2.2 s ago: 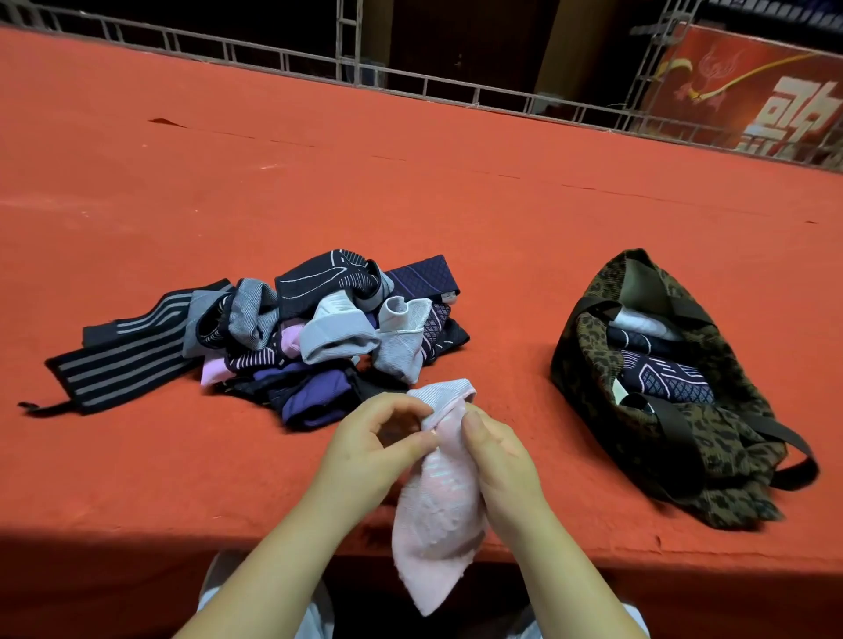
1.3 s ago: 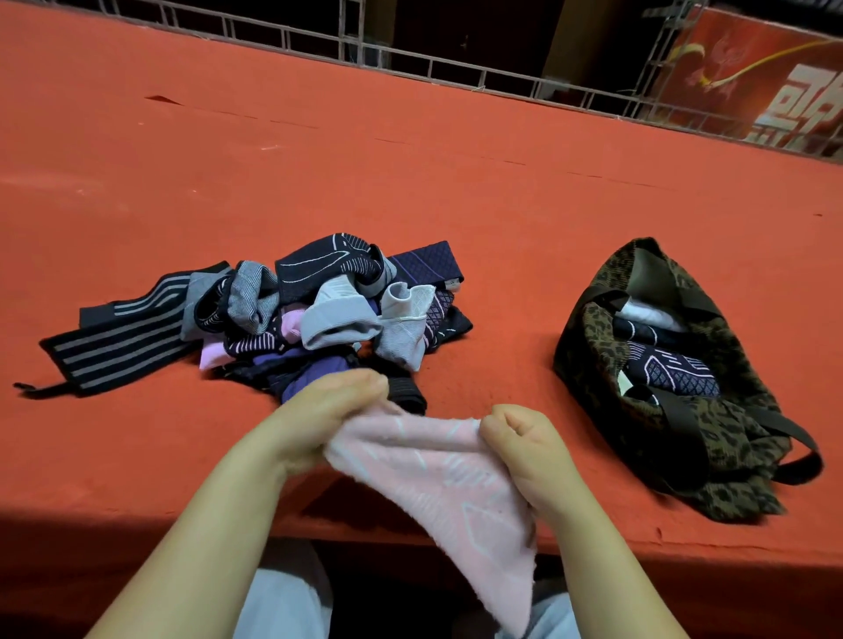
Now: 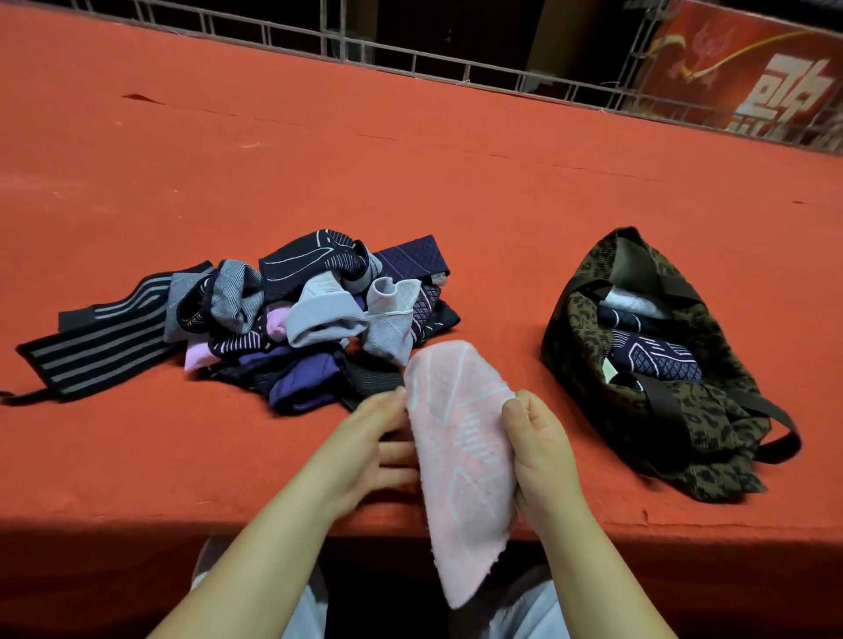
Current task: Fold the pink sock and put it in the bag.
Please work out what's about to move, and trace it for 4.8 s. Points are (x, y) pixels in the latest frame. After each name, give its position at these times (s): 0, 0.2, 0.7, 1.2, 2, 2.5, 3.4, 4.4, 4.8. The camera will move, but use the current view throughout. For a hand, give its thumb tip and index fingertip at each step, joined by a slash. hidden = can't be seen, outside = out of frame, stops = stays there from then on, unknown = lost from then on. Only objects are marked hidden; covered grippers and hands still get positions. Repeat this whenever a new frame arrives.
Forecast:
pink sock: (462, 461) (458, 466) (453, 488) (517, 330) (495, 461) (494, 466) (479, 466) (471, 469) (624, 423)
left hand: (409, 394)/(426, 400) (449, 439)/(455, 429) (447, 435)/(453, 412) (484, 332)/(494, 279) (460, 487)/(461, 472) (458, 488)/(463, 471) (460, 472)/(451, 460) (466, 458)/(431, 453) (612, 402)/(588, 402)
right hand: (495, 397)/(509, 430) (495, 397)/(510, 421) (484, 481)/(495, 403) (546, 358)/(550, 335) (506, 393)/(503, 398) (457, 420)/(468, 418) (490, 516)/(481, 483) (491, 442)/(507, 469) (655, 412)/(663, 412)

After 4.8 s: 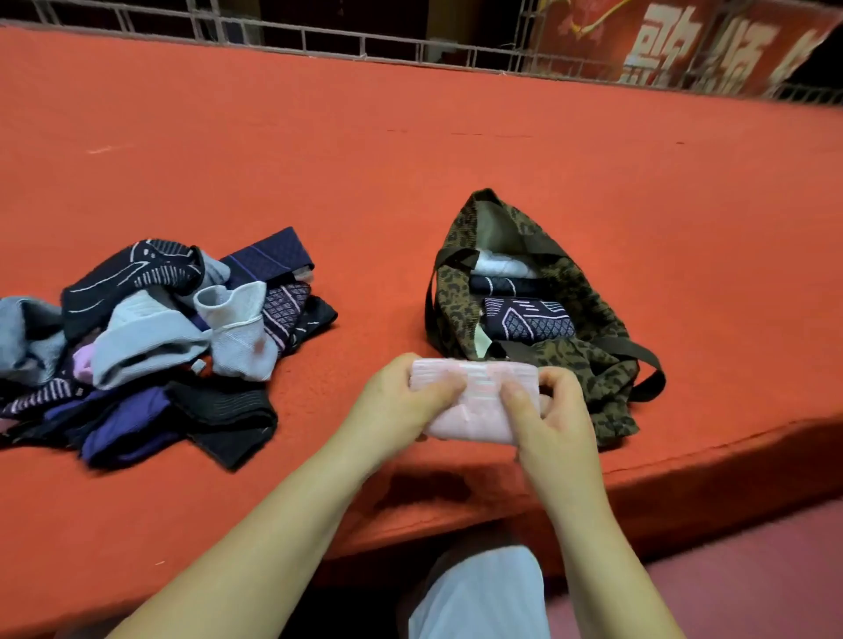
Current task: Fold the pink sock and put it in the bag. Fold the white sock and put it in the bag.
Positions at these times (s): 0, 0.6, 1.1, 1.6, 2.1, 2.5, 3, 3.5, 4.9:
pink sock: (477, 401) (533, 318) (518, 304) (534, 306) stops
white sock with gray pattern: (238, 329) (238, 329) (238, 329) (238, 329) (250, 332) (288, 335) (239, 383) (286, 384) (305, 449)
left hand: (465, 380)/(443, 384) (520, 303)/(503, 325) (503, 300)/(500, 294) (346, 352)/(349, 348) (237, 307)/(223, 271) (246, 277)/(247, 273) (212, 282)/(207, 283) (208, 325)/(212, 327) (258, 485)/(277, 413)
right hand: (504, 383)/(516, 381) (544, 300)/(558, 327) (539, 299)/(538, 319) (426, 317)/(420, 319) (281, 391)/(282, 400) (303, 331)/(313, 303) (214, 385)/(234, 379) (307, 373)/(328, 393) (314, 375)/(330, 397)

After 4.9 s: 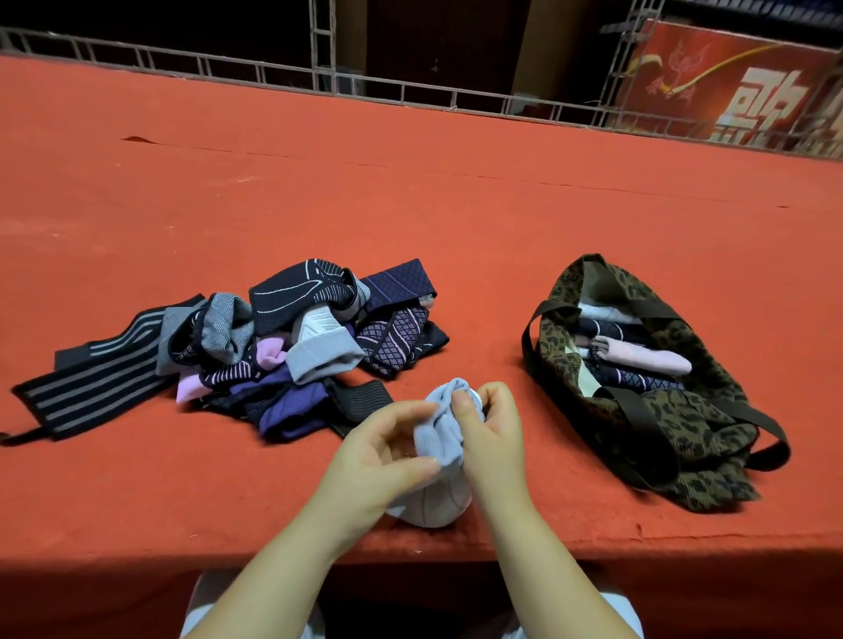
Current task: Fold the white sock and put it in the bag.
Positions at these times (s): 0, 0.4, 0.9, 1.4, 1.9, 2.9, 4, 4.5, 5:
white sock with gray pattern: (441, 455) (431, 465) (422, 495) (422, 482) (439, 506) (442, 530) (452, 515) (449, 510) (450, 532)
left hand: (436, 473)/(444, 417) (393, 399)/(404, 411) (441, 441)/(445, 407) (370, 391)/(379, 397) (386, 385)/(393, 402) (412, 426)/(427, 429) (409, 390)/(407, 410) (433, 403)/(423, 390) (400, 372)/(408, 398)
right hand: (457, 390)/(474, 411) (445, 392)/(454, 418) (463, 382)/(425, 416) (462, 380)/(459, 420) (438, 424)/(453, 446) (440, 494)/(441, 479) (460, 474)/(472, 462) (462, 425)/(445, 419) (477, 438)/(442, 440)

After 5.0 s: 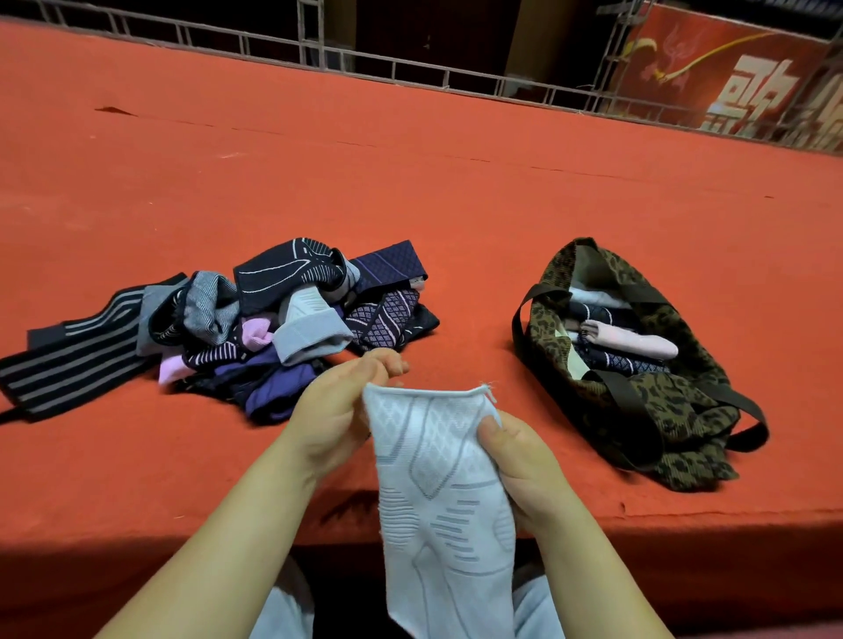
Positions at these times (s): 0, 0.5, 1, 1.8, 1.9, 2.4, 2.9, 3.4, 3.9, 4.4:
white sock with gray pattern: (441, 511) (424, 483) (489, 295) (443, 444) (440, 442) (443, 436) (457, 463) (451, 464) (517, 443) (611, 332)
left hand: (392, 352)/(400, 378) (435, 381)/(428, 374) (462, 268)/(467, 280) (432, 450)/(415, 400) (430, 464)/(413, 397) (423, 457)/(432, 440) (429, 467)/(430, 446) (434, 444)/(410, 432) (489, 418)/(484, 404) (573, 317)/(569, 310)
right hand: (470, 418)/(434, 421) (467, 395)/(466, 383) (529, 284)/(531, 291) (460, 400)/(462, 401) (458, 400)/(460, 400) (460, 494)/(454, 443) (486, 444)/(489, 454) (470, 426)/(490, 451) (547, 411)/(556, 424) (678, 367)/(653, 387)

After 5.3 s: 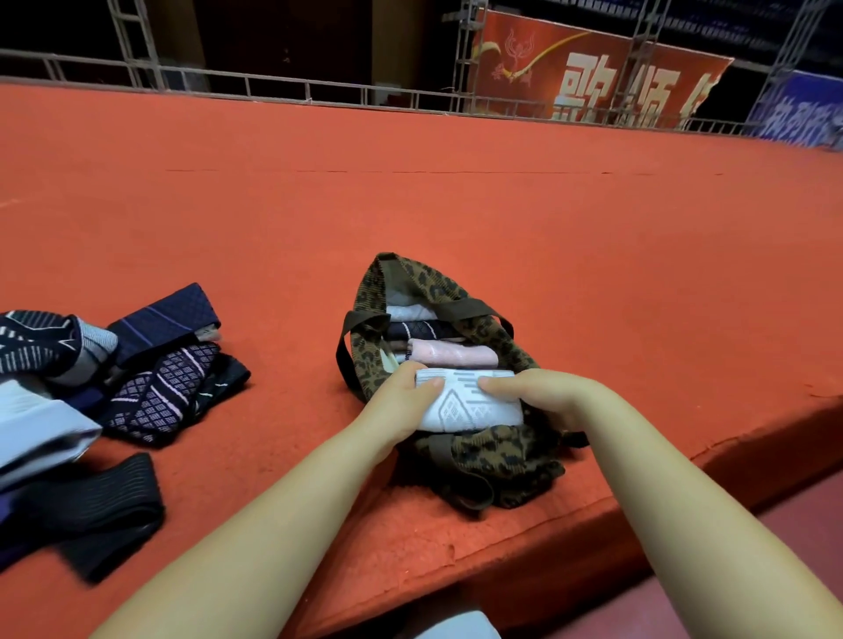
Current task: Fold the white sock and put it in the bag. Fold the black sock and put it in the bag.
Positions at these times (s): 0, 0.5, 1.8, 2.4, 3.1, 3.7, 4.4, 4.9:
white sock with gray pattern: (468, 401) (470, 408) (454, 419) (491, 427) (457, 431) stops
black pinstriped sock: (103, 513) (103, 513) (103, 513) (103, 513) (103, 513) (106, 509) (178, 482) (215, 548)
left hand: (445, 376)/(440, 375) (449, 450)/(438, 419) (442, 448)/(430, 456) (503, 402)/(496, 419) (258, 459)/(266, 469) (68, 488)/(48, 535) (113, 395)/(81, 432) (171, 520)/(177, 541)
right hand: (470, 388)/(479, 406) (480, 398)/(500, 412) (486, 355)/(471, 431) (530, 413)/(542, 436) (315, 406)/(357, 434) (127, 524)/(167, 548) (174, 373)/(173, 375) (236, 509)/(233, 515)

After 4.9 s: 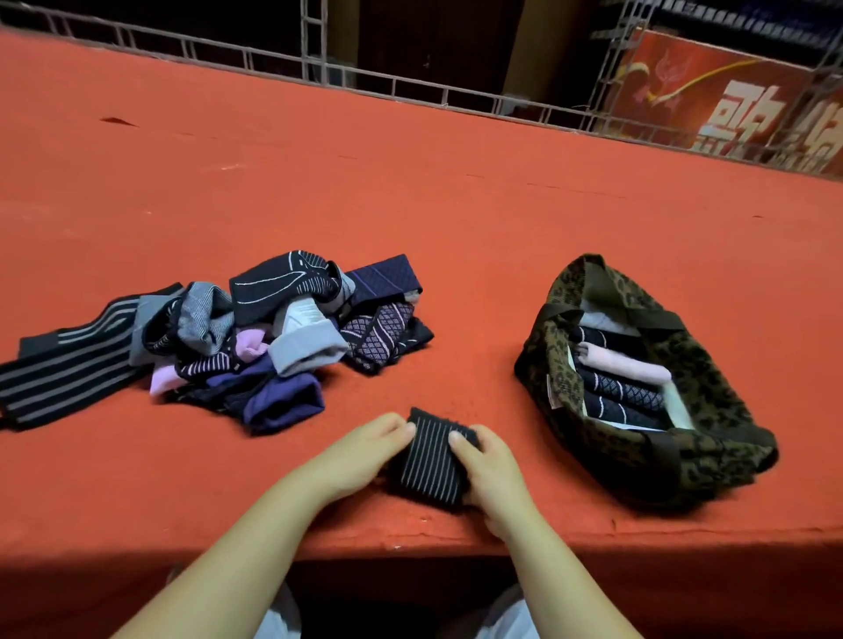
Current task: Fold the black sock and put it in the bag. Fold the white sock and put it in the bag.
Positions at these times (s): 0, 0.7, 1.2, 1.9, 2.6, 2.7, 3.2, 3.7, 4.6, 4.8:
black pinstriped sock: (433, 460) (433, 471) (455, 431) (455, 463) (619, 415) (624, 417) stops
white sock with gray cuff: (306, 339) (306, 339) (306, 339) (306, 339) (306, 339) (306, 339) (306, 339) (306, 339) (322, 353) (340, 372)
left hand: (418, 427)/(414, 445) (428, 434)/(409, 410) (444, 437)/(436, 423) (448, 442)/(434, 443) (594, 393)/(590, 417) (598, 388)/(578, 424) (595, 388)/(609, 413) (406, 403)/(409, 415) (342, 382)/(328, 352) (370, 408)/(364, 383)
right hand: (447, 437)/(443, 441) (441, 436)/(448, 439) (466, 443)/(469, 426) (466, 455)/(479, 461) (629, 418)/(645, 416) (634, 420)/(642, 409) (640, 387)/(667, 393) (435, 397)/(446, 397) (391, 419)/(395, 433) (410, 418)/(404, 429)

